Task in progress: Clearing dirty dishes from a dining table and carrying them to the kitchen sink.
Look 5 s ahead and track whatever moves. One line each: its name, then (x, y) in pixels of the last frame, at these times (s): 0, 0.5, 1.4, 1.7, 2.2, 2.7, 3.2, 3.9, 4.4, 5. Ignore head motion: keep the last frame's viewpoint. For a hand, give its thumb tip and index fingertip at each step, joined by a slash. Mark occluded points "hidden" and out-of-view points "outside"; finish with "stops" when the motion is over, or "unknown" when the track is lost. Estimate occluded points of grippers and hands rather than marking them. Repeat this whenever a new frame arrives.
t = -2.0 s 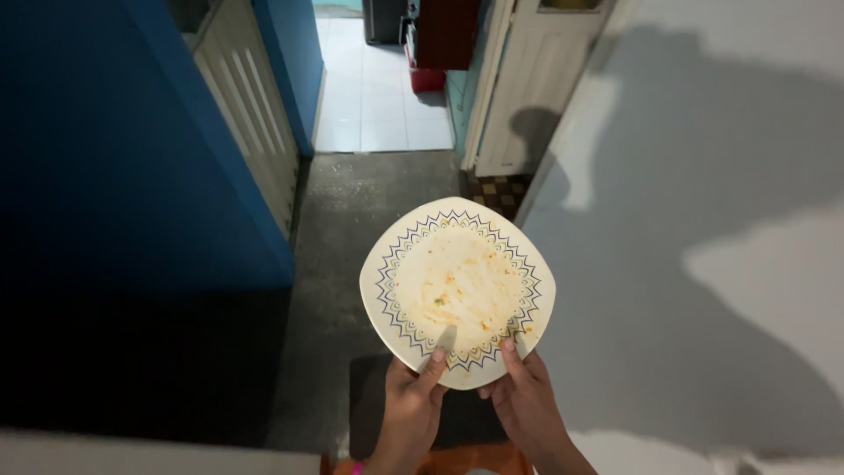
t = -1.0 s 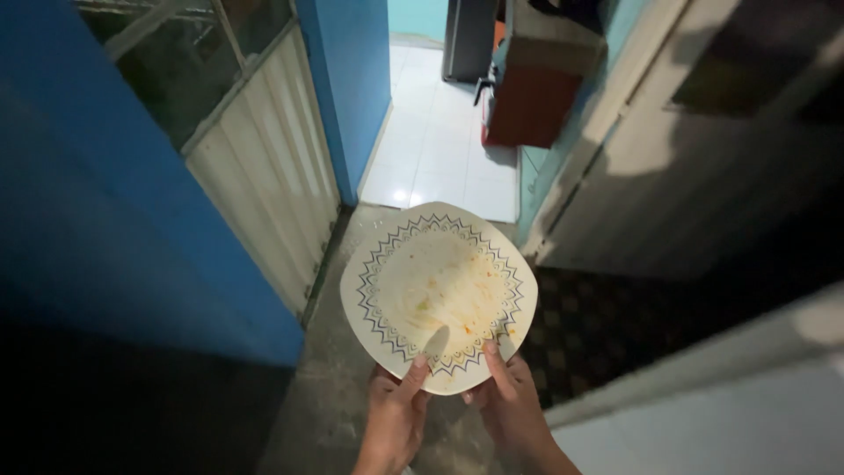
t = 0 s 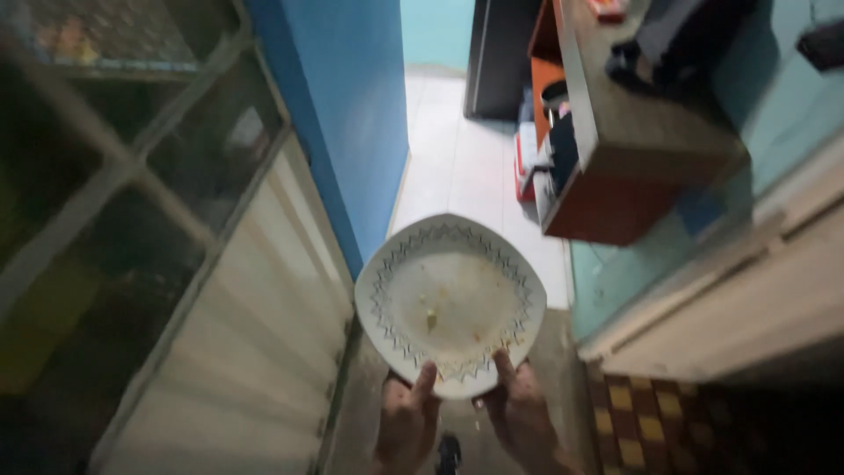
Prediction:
white plate with blue zigzag border: (450, 305) (427, 112) (421, 23) outside outside outside outside outside outside outside
left hand: (427, 364)/(442, 355) (412, 144)/(417, 141) (406, 45)/(413, 52) (419, 8)/(427, 14) outside outside outside outside outside outside
right hand: (504, 351)/(485, 350) (467, 137)/(451, 148) (448, 39)/(435, 52) (458, 5)/(445, 17) outside outside outside outside outside outside

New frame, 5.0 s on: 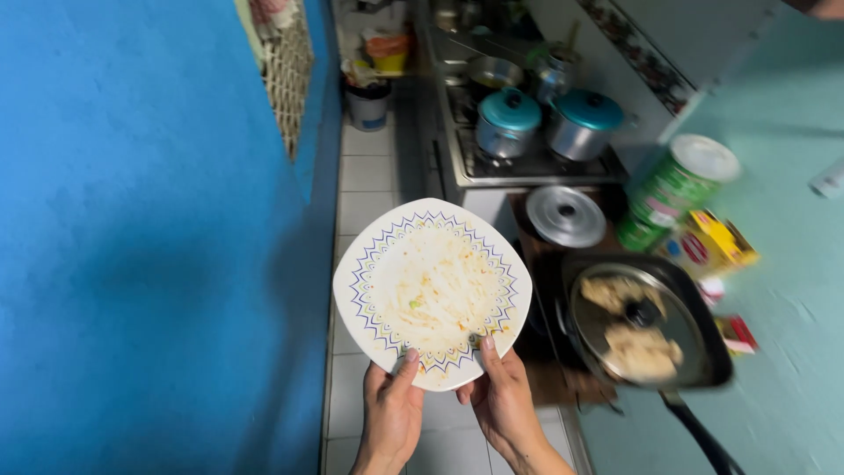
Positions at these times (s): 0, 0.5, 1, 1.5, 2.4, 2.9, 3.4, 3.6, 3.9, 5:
white plate with blue zigzag border: (433, 293) (373, 175) (358, 97) (371, 30) outside outside outside outside outside (455, 13)
left hand: (412, 353)/(416, 331) (361, 228)/(363, 218) (346, 142)/(352, 143) (361, 71)/(367, 72) (379, 2)/(385, 6) outside outside outside (428, 1)/(434, 7) (437, 29)/(438, 39)
right hand: (489, 337)/(468, 336) (420, 212)/(404, 219) (398, 133)/(385, 140) (402, 65)/(390, 69) (410, 5)/(403, 10) outside outside outside/(436, 0) (443, 5)/(440, 11) (452, 34)/(452, 39)

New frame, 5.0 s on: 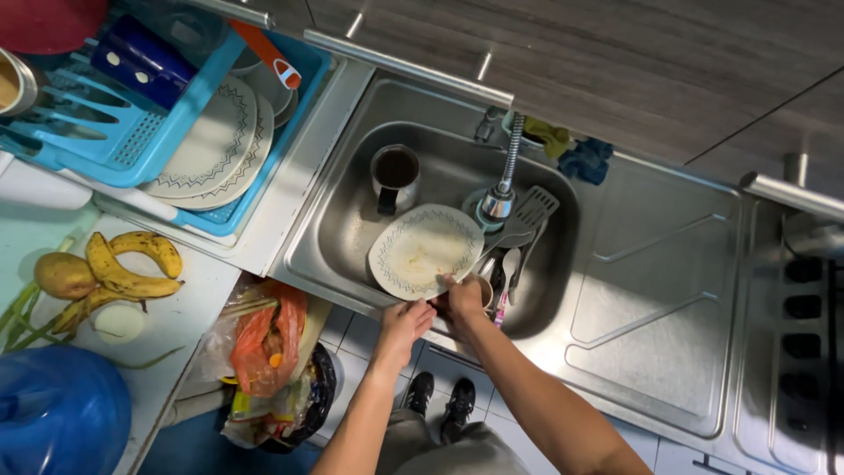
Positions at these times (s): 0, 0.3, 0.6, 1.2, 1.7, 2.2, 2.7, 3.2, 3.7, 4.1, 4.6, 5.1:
left hand: (421, 300)/(428, 302) (426, 302)/(426, 296) (439, 312)/(439, 289) outside/(695, 434) outside outside outside outside outside outside unknown
right hand: (445, 273)/(443, 275) (448, 274)/(445, 268) (467, 291)/(464, 283) outside/(754, 470) outside outside outside outside outside outside unknown

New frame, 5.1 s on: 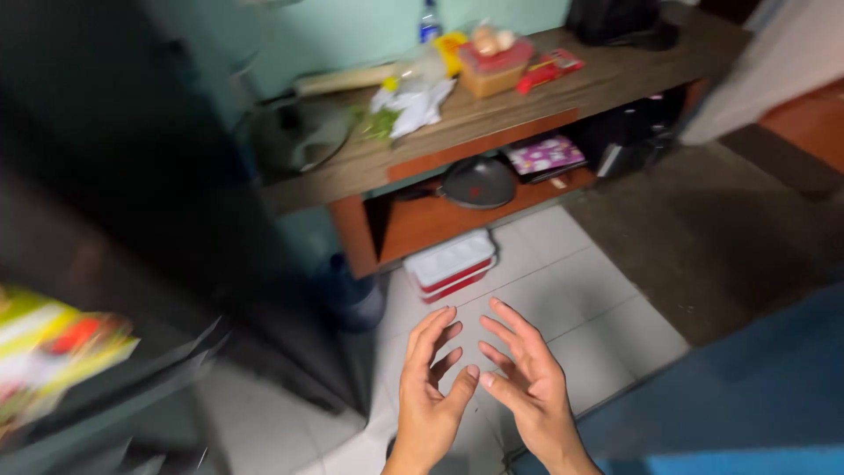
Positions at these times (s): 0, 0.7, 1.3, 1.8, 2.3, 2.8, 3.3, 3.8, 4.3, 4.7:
left hand: (474, 371)/(454, 312) (524, 206)/(536, 158) (665, 150)/(682, 112) (757, 125)/(775, 95) outside outside outside outside outside outside
right hand: (485, 374)/(497, 309) (548, 215)/(594, 180) (677, 172)/(732, 144) (772, 139)/(830, 117) outside outside outside outside outside outside

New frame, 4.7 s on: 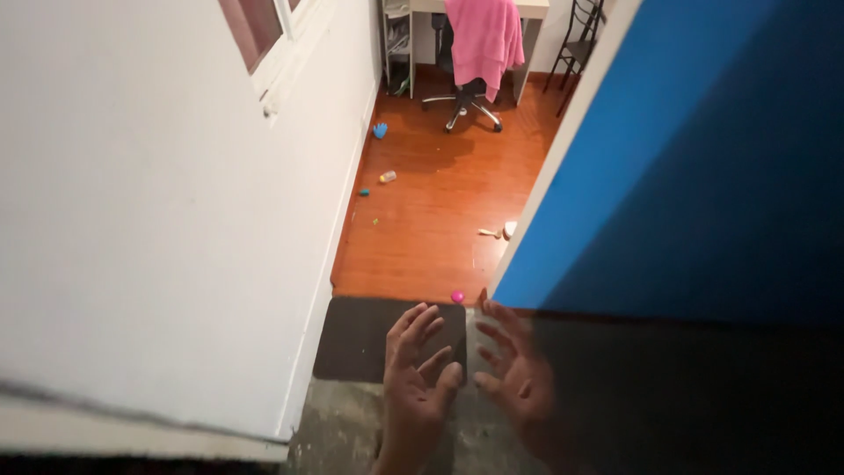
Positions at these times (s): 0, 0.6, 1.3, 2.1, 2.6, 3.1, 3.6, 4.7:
left hand: (454, 368)/(432, 312) (424, 152)/(417, 118) (442, 48)/(439, 24) outside outside outside outside outside
right hand: (479, 379)/(496, 309) (439, 167)/(459, 129) (450, 55)/(468, 37) outside outside outside outside outside

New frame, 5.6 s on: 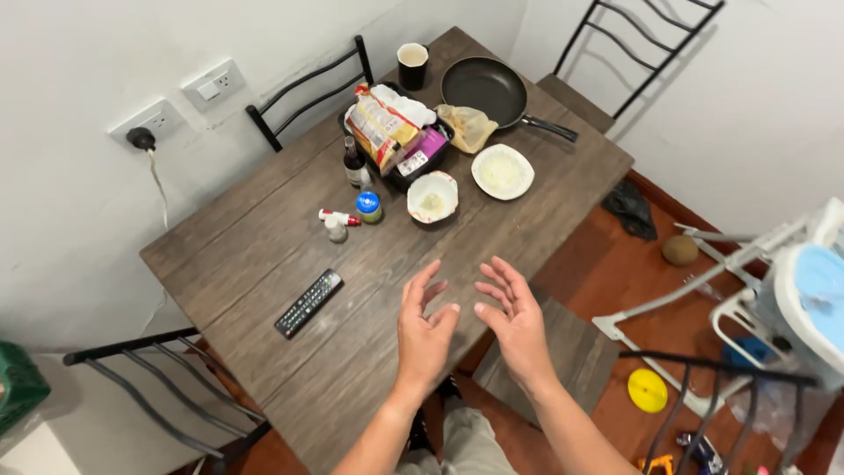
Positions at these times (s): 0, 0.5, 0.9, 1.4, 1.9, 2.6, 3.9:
small white bowl with colorful rim: (433, 198) (433, 198) (433, 203) (417, 212) (323, 297) outside outside
left hand: (454, 309)/(436, 264) (438, 238)/(421, 212) (426, 227)/(403, 209) (405, 236)/(386, 213) (322, 338)/(282, 324) outside outside
right hand: (478, 309)/(493, 260) (458, 230)/(467, 203) (458, 205)/(464, 193) (442, 210)/(441, 193) (355, 274)/(342, 251) outside outside

